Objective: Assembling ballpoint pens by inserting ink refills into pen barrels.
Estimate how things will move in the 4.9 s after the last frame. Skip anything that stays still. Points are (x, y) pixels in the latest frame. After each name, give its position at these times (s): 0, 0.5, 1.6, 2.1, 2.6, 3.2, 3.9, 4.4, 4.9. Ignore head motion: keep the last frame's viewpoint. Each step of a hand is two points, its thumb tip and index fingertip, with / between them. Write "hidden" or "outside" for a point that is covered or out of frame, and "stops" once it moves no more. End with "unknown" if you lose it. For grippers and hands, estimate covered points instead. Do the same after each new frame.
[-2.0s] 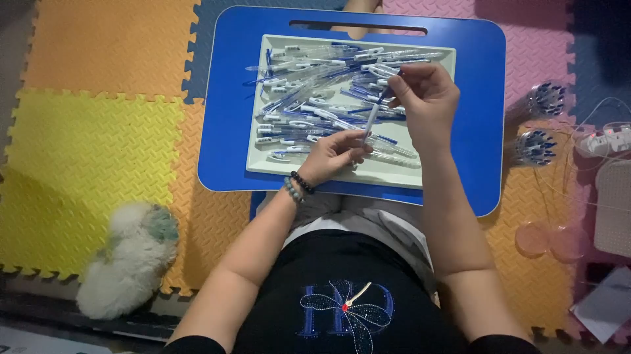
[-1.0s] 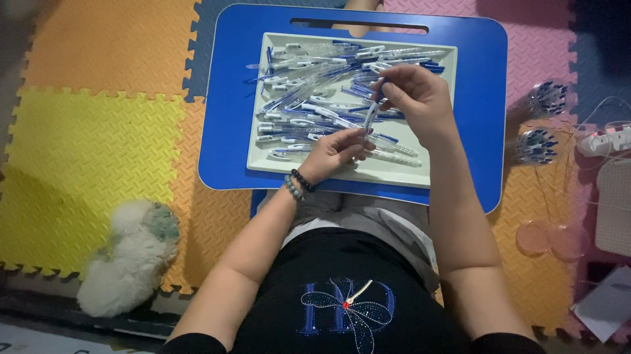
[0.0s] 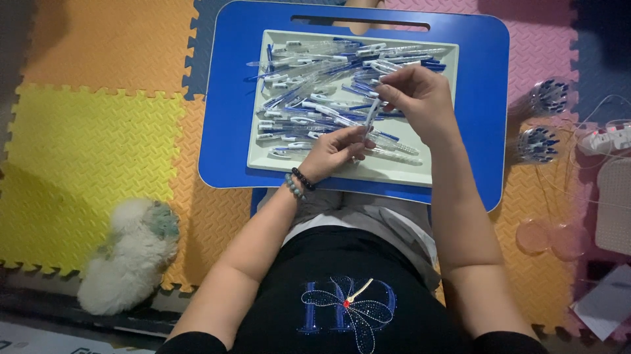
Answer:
clear pen barrel with white clip: (369, 123) (367, 122) (368, 127) (370, 128) (370, 128) (369, 124) (370, 122) (412, 117) hidden
right hand: (379, 90)/(385, 82) (380, 91)/(380, 90) (380, 97)/(385, 101) (379, 98)/(389, 103) (379, 97)/(389, 103) (378, 94)/(385, 100) (384, 92)/(384, 90) (444, 87)/(456, 77) outside

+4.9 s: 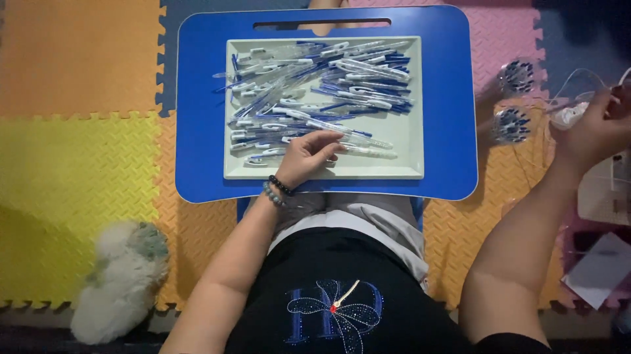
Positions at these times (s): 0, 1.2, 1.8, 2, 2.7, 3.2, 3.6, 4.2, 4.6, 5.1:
clear pen barrel with white clip: hidden hidden (332, 145) (338, 132) (329, 131) (332, 130) (338, 131) (339, 133) (339, 133) (336, 129)
left hand: (336, 149)/(341, 136) (336, 146)/(340, 133) (335, 144)/(338, 128) (334, 144)/(337, 126) (331, 145)/(328, 123) (333, 147)/(332, 123) (333, 151)/(337, 127) (333, 153)/(338, 128) (333, 152)/(339, 128) (334, 148)/(334, 124)
right hand: (604, 89)/(614, 86) (370, 107)/(369, 101) (363, 107)/(360, 101) (352, 107)/(349, 104) (369, 106)/(372, 104) (377, 117)/(370, 108) (353, 90)/(355, 79) (351, 94)/(351, 87) (348, 102)/(349, 95) (353, 111)/(351, 107)

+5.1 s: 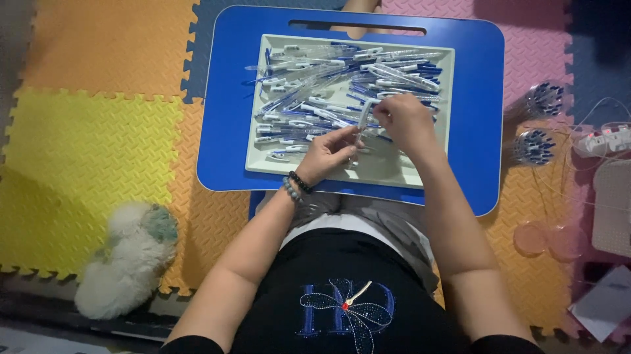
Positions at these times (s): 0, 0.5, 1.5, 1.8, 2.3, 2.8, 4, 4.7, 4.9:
thin blue ink refill: hidden hidden (416, 71) (409, 70) (382, 93) hidden hidden hidden hidden
right hand: (380, 116)/(378, 112) (370, 123)/(379, 123) (397, 88)/(447, 42) (396, 84)/(435, 42) (378, 96)/(391, 69) (377, 97)/(381, 82) (384, 96)/(379, 91) (384, 93)/(386, 92) (393, 85)/(393, 85)

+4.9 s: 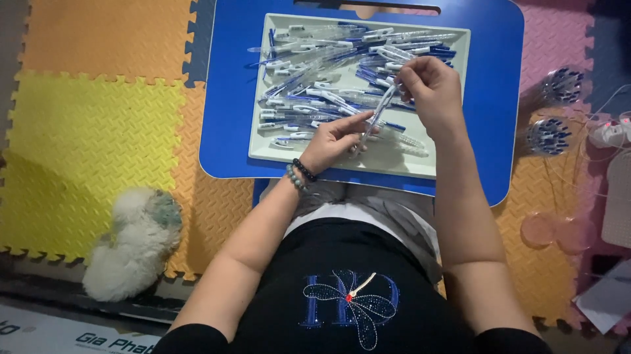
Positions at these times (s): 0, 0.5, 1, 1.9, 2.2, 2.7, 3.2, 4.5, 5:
clear pen barrel with white clip: (375, 118) (372, 121) (373, 127) (365, 105) (376, 80) (384, 71) (442, 117) (467, 71) (345, 85)
thin blue ink refill: hidden hidden (414, 79) (416, 120) (391, 115) stops
left hand: (356, 140)/(371, 112) (357, 139)/(370, 110) (361, 140)/(370, 111) (372, 91)/(376, 82) (376, 80)/(380, 75) (380, 77)/(387, 74) (377, 137)/(384, 124) (373, 131)/(381, 119) (345, 90)/(355, 77)
right hand: (403, 71)/(403, 70) (394, 79)/(396, 77) (429, 62)/(435, 54) (408, 90)/(410, 80) (405, 77)/(405, 61) (395, 72)/(401, 46) (456, 104)/(457, 111) (470, 64)/(507, 31) (403, 100)/(403, 94)

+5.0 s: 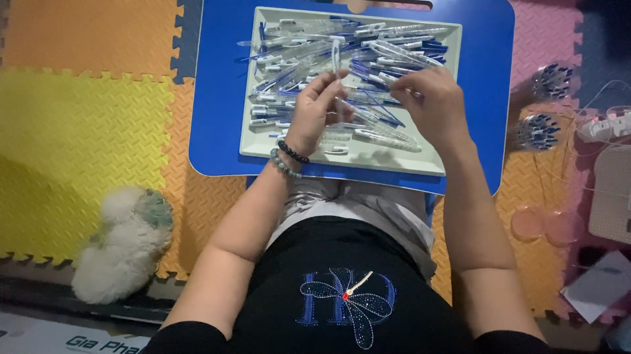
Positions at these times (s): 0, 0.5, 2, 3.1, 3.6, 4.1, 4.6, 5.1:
clear pen barrel with white clip: (337, 79) (350, 105) (354, 110) stops
thin blue ink refill: (385, 108) hidden hidden (401, 42) (365, 91) hidden hidden hidden
left hand: (337, 83)/(347, 70) (353, 115)/(356, 101) (356, 120)/(358, 105) stops
right hand: (396, 94)/(396, 88) (383, 110)/(385, 102) (405, 82)/(406, 77) (397, 53)/(432, 8) (371, 79)/(373, 57) (391, 89)/(394, 84) (407, 111)/(406, 108) (380, 114)/(376, 92)

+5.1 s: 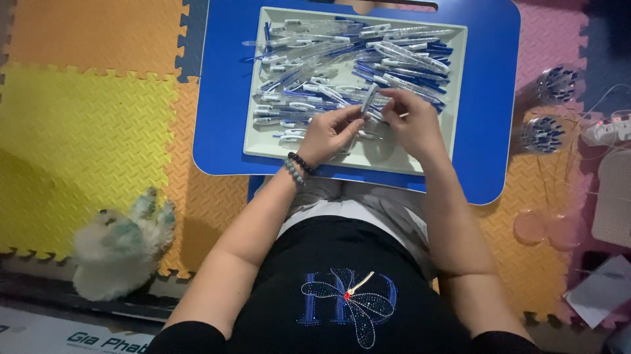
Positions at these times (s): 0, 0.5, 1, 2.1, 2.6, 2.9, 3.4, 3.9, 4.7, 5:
clear pen barrel with white clip: (362, 112) (362, 111) (365, 112) (367, 114) (367, 114) (366, 115) (367, 114) (364, 113) (366, 112) (437, 87)
right hand: (385, 114)/(381, 93) (380, 112)/(382, 106) (399, 78)/(402, 70) (392, 78)/(400, 57) (390, 77)/(395, 61) (389, 78)/(391, 62) (383, 80)/(391, 73) (378, 83)/(384, 80) (378, 89)/(382, 73) (479, 67)/(496, 58)

